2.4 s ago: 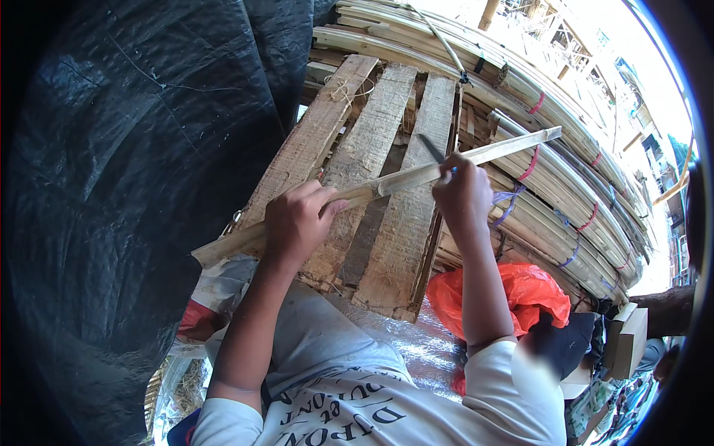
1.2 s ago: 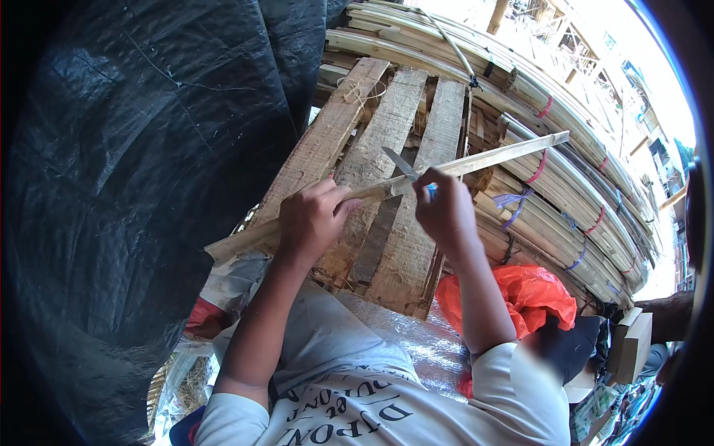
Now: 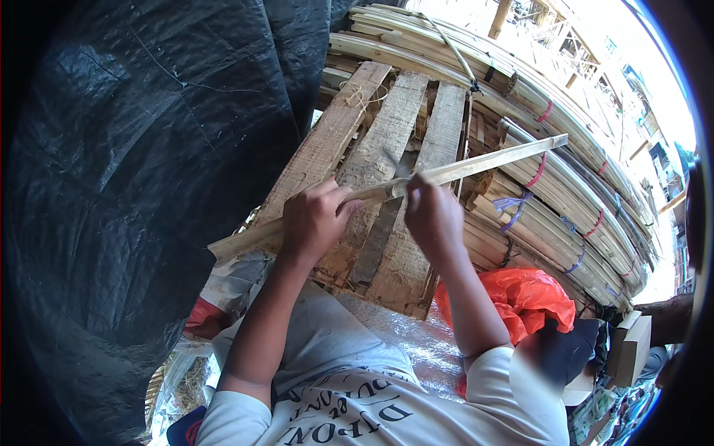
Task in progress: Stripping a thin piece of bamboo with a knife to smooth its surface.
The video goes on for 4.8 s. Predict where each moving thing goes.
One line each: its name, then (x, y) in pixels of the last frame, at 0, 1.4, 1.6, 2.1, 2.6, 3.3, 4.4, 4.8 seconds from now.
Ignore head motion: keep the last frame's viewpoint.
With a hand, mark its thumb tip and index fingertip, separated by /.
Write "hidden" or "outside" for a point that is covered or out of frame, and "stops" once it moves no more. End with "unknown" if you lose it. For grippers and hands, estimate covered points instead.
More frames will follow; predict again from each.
long thin bamboo strip: (383, 192) (350, 258) (339, 263) (342, 257) (351, 251) (360, 250) (344, 234) (344, 230)
knife with blue handle: (408, 177) (385, 217) (388, 215) (399, 207) (427, 202) (425, 204) (416, 189) (393, 196)
left hand: (363, 205)/(350, 192) (268, 325)/(252, 285) (252, 335)/(238, 307) (252, 330)/(250, 310) (281, 297)/(275, 286) (284, 299)/(279, 289) (216, 291)/(215, 281) (299, 258)/(297, 243)
right hand: (413, 189)/(415, 188) (387, 232)/(394, 213) (386, 231)/(396, 211) (394, 225)/(407, 205) (437, 216)/(434, 212) (419, 215)/(423, 217) (415, 202)/(428, 194) (390, 210)/(406, 198)

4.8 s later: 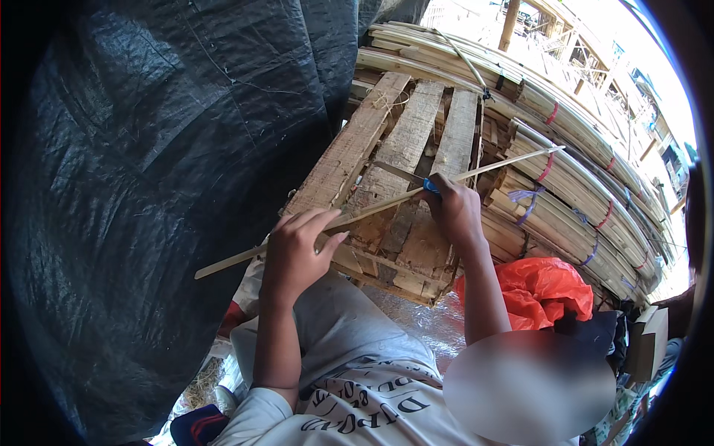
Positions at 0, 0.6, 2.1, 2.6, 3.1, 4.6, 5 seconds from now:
long thin bamboo strip: (377, 207) (387, 206) (397, 213) (396, 209) (402, 204) (398, 207) (406, 206)
knife with blue handle: (419, 181) (432, 195) (503, 173) (476, 182) (523, 197) (525, 187) (521, 188)
left hand: (337, 230)/(336, 215) (379, 214)/(372, 204) (375, 222)/(369, 214) (351, 215)/(345, 208) (378, 208)/(372, 201) (385, 209)/(372, 201) (379, 210)/(365, 203)
right hand: (417, 193)/(431, 182) (436, 202)/(438, 195) (502, 173)/(503, 178) (469, 191)/(476, 190) (516, 195)/(519, 193) (516, 189)/(517, 193) (518, 187)/(518, 191)

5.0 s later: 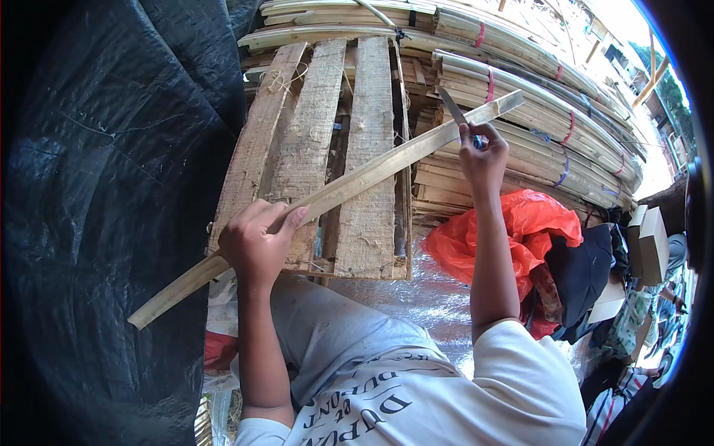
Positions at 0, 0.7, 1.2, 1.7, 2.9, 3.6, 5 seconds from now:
knife with blue handle: (465, 126) (436, 135) (418, 145) (426, 140) (419, 138) (431, 142) (459, 120)
left hand: (300, 211)/(282, 210) (300, 212)/(283, 211) (300, 211)/(282, 212) (300, 211)/(282, 211) (301, 212)/(282, 209) (288, 227)/(273, 222) (339, 195)/(331, 184)
right hand: (461, 127)/(463, 130) (439, 137)/(442, 142) (423, 148)/(425, 152) (431, 141)/(435, 144) (422, 137)/(427, 140) (422, 155)/(433, 143) (460, 123)/(461, 137)

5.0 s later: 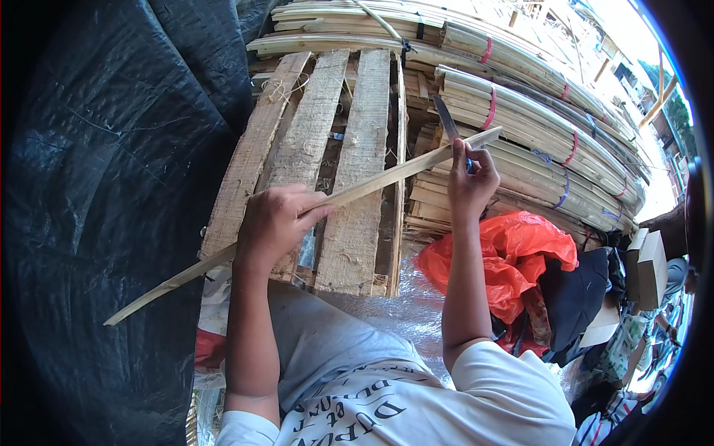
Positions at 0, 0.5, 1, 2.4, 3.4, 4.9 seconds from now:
long thin bamboo strip: (312, 210) (310, 210) (306, 210) (298, 212) (297, 216) (293, 218)
knife with blue handle: (456, 139) (460, 141) (450, 143) (410, 159) (424, 158) (416, 182)
right hand: (457, 142)/(457, 156) (453, 146)/(450, 158) (444, 147)/(443, 163) (417, 153)/(420, 165) (400, 161)/(417, 173) (395, 199)/(397, 200)

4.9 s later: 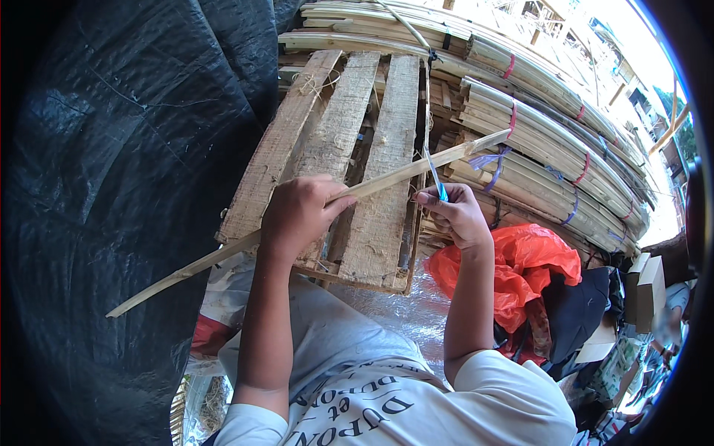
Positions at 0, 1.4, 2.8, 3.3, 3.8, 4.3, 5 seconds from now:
knife with blue handle: (438, 184) (448, 180) (461, 146) (462, 148) (471, 147) (481, 148) (476, 150)
right hand: (418, 199)/(419, 200) (426, 188)/(420, 188) (462, 152)/(466, 162) (464, 145)/(466, 156) (469, 151)/(469, 161) (482, 147)/(481, 157) (479, 151)/(479, 168)

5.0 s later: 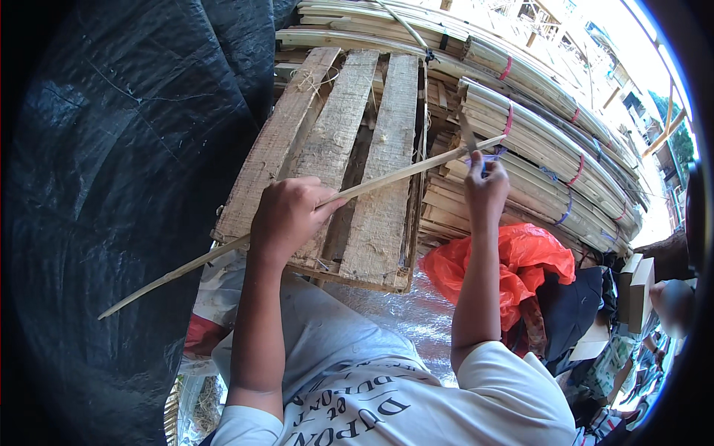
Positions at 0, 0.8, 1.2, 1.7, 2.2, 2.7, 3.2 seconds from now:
long thin bamboo strip: (310, 207) (305, 203) (302, 203) (303, 205) (301, 209) (315, 202) (325, 197)
knife with blue handle: (473, 149) (437, 142) (431, 142) (422, 147) (422, 147) (447, 148) (450, 146)
left hand: (343, 202)/(332, 195) (336, 195)/(320, 197) (336, 197)/(322, 192) (337, 196)/(324, 193) (338, 197)/(324, 196) (365, 191)/(357, 186) (374, 186)/(362, 181)
right hand: (476, 151)/(476, 167) (439, 145)/(441, 166) (433, 145)/(432, 164) (422, 149)/(421, 162) (422, 149)/(427, 171) (448, 148)/(452, 163) (453, 152)/(452, 168)

